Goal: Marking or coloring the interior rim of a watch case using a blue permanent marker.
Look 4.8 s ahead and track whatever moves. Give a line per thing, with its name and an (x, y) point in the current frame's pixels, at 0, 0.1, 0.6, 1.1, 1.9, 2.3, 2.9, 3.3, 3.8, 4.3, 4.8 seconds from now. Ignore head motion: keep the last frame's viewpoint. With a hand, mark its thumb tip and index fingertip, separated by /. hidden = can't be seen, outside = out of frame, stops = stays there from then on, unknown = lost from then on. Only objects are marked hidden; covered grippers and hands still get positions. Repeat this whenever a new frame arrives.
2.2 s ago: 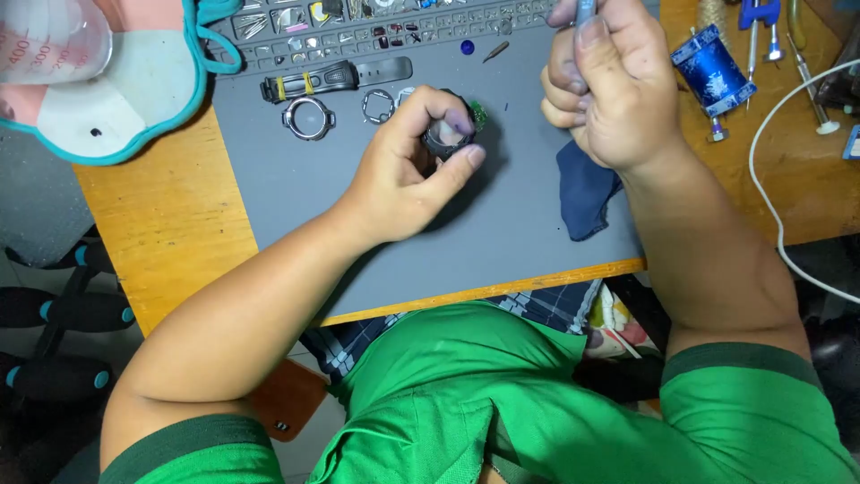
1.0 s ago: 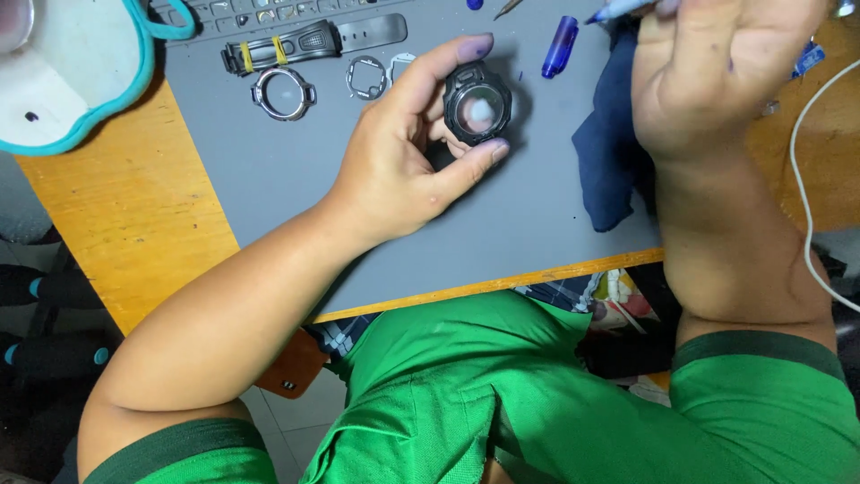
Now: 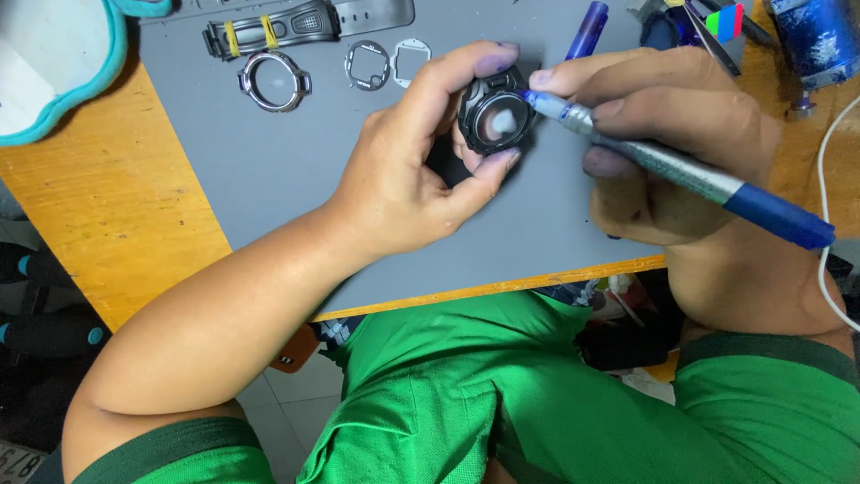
black watch case: (496, 116) (496, 117) (493, 114) (496, 114) (495, 110) (497, 111) (501, 115) (503, 117) (508, 122) (507, 134) (496, 135)
blue and silver marker: (679, 168) (674, 169) (658, 169) (646, 185) (672, 176) (671, 176) (695, 161) (671, 173) (699, 167) (703, 164) (679, 175)
left hand: (508, 160)/(497, 59) (509, 158)/(495, 58) (508, 157)/(493, 57) (513, 157)/(493, 53) (513, 153)/(491, 56) (516, 155)/(492, 52) (512, 159)/(501, 62) (523, 165)/(503, 60) (517, 163)/(516, 60) (514, 176)/(531, 72) (504, 175)/(528, 88)
right hand: (597, 153)/(604, 115) (594, 153)/(602, 114) (584, 154)/(596, 118) (578, 166)/(587, 127) (588, 154)/(600, 118) (588, 158)/(598, 113) (605, 153)/(601, 112) (593, 158)/(596, 116) (618, 157)/(609, 119) (619, 143)/(626, 117) (603, 154)/(614, 128)

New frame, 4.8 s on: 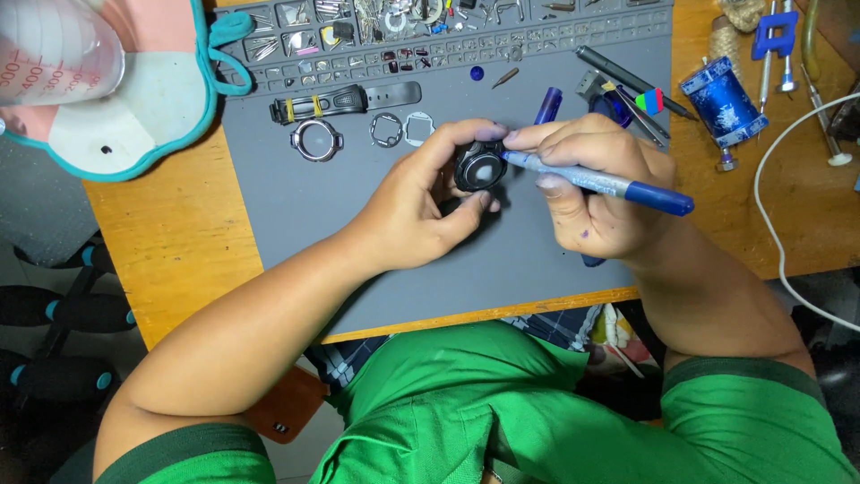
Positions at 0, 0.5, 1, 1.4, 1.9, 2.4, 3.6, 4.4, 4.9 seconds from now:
black watch case: (480, 167) (476, 166) (478, 150) stops
blue and silver marker: (597, 181) (589, 180) (608, 167) (633, 144) (629, 159) (628, 157) (626, 164) (618, 166) (618, 165)
left hand: (487, 197)/(500, 134) (486, 191)/(498, 123) (488, 183)/(479, 116) (489, 185)/(480, 118) (489, 184)/(484, 117) stops
right hand: (546, 169)/(553, 153) (537, 164)/(541, 157) (554, 160)/(557, 142) (582, 136)/(587, 119) (562, 151)/(551, 146) (565, 152)/(562, 133) (564, 157)/(565, 134) stops

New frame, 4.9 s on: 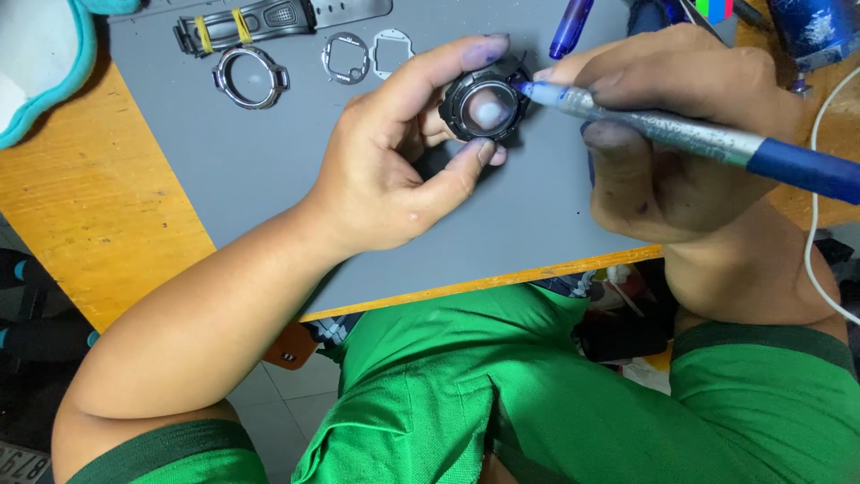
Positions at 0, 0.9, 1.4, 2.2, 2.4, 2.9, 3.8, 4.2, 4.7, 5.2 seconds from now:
blue and silver marker: (695, 136) (697, 136) (706, 132) (708, 138) (715, 135) (706, 135) (701, 140) (752, 128) (738, 143) (731, 145)
right hand: (606, 125)/(611, 90) (605, 126)/(606, 95) (613, 123)/(614, 89) (618, 122)/(621, 86) (626, 122)/(627, 89) (618, 127)/(623, 84) (613, 134)/(617, 89) (658, 113)/(671, 80) (647, 142)/(649, 104) (645, 137)/(652, 95)

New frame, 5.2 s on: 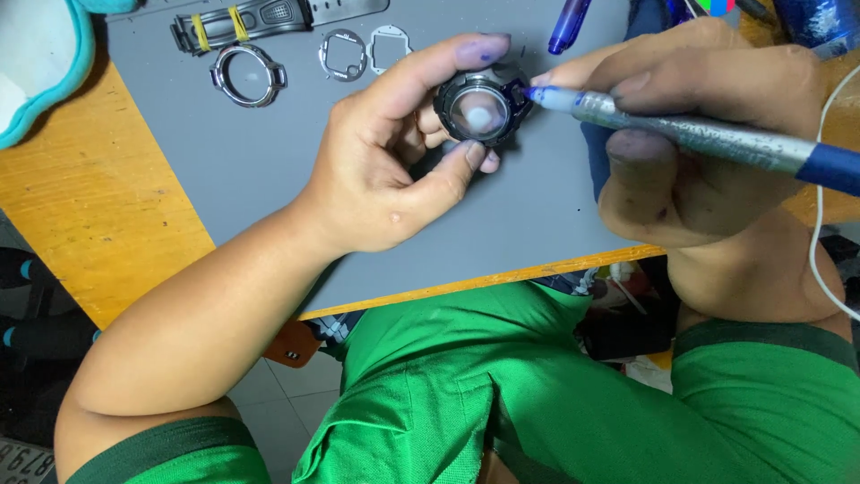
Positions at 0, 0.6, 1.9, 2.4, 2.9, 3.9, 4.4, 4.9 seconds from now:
blue and silver marker: (722, 140) (714, 141) (715, 142) (721, 134) (714, 133) (710, 128) (709, 130) (704, 130)
right hand: (635, 133)/(643, 89) (623, 133)/(628, 92) (627, 134)/(626, 97) (626, 120)/(629, 92) (618, 120)/(628, 87) (610, 124)/(620, 87) (614, 127)/(618, 91) (608, 122)/(613, 87)

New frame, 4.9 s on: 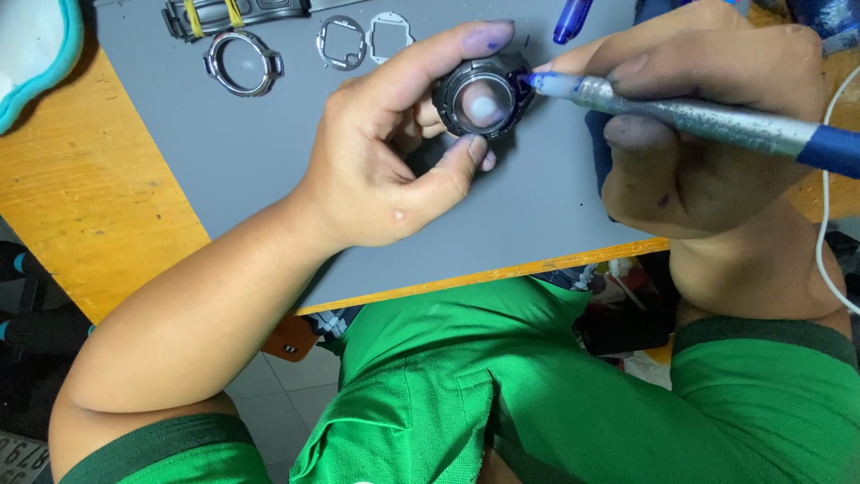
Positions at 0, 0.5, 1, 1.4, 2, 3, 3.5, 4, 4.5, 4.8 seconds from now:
black watch case: (482, 97) (483, 101) (484, 98) (491, 130) (483, 92) (449, 208) (367, 264) (368, 293) (430, 209) (510, 81)
blue and silver marker: (723, 122) (735, 122) (759, 106) (812, 141) (622, 84) (629, 175) (467, 260) (488, 263) outside outside
left hand: (478, 147)/(494, 37) (480, 150)/(497, 37) (484, 145)/(503, 33) (485, 176)/(490, 50) (451, 135)/(450, 11) (461, 259)/(450, 150) (391, 297)/(361, 225) (387, 322)/(359, 257) (453, 257)/(424, 162) (537, 148)/outside
right hand: (623, 113)/(627, 78) (637, 122)/(645, 79) (645, 105)/(648, 69) (717, 144)/(715, 91) (515, 152)/(583, 85) (535, 211)/(586, 173) (445, 281)/(435, 261) (459, 289)/(454, 252) (788, 178)/(828, 95) outside

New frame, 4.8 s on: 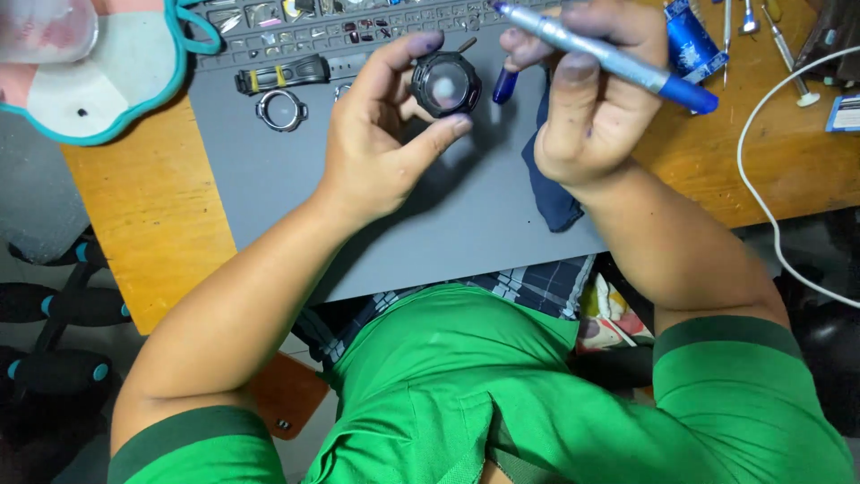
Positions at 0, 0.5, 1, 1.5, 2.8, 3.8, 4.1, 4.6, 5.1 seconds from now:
black watch case: (446, 85) (460, 110) (459, 114) (461, 114) (451, 117) (443, 126) (446, 131) (447, 133) (451, 138)
blue and silver marker: (605, 56) (600, 86) (586, 108) (586, 120) (539, 152) (550, 151) (570, 150) stops
left hand: (466, 125)/(432, 40) (475, 162)/(446, 71) (476, 161)/(443, 74) (477, 153)/(447, 80) (478, 154)/(425, 91) (472, 164)/(411, 104) (479, 169)/(416, 112) (482, 169)/(420, 114) (481, 173)/(427, 119)
right hand: (573, 60)/(570, 27) (566, 93)/(569, 70) (550, 115)/(559, 92) (533, 126)/(539, 101) (502, 149)/(502, 121) (516, 145)/(512, 115) (536, 148)/(533, 121) (531, 152)/(527, 123) (529, 136)/(521, 129)

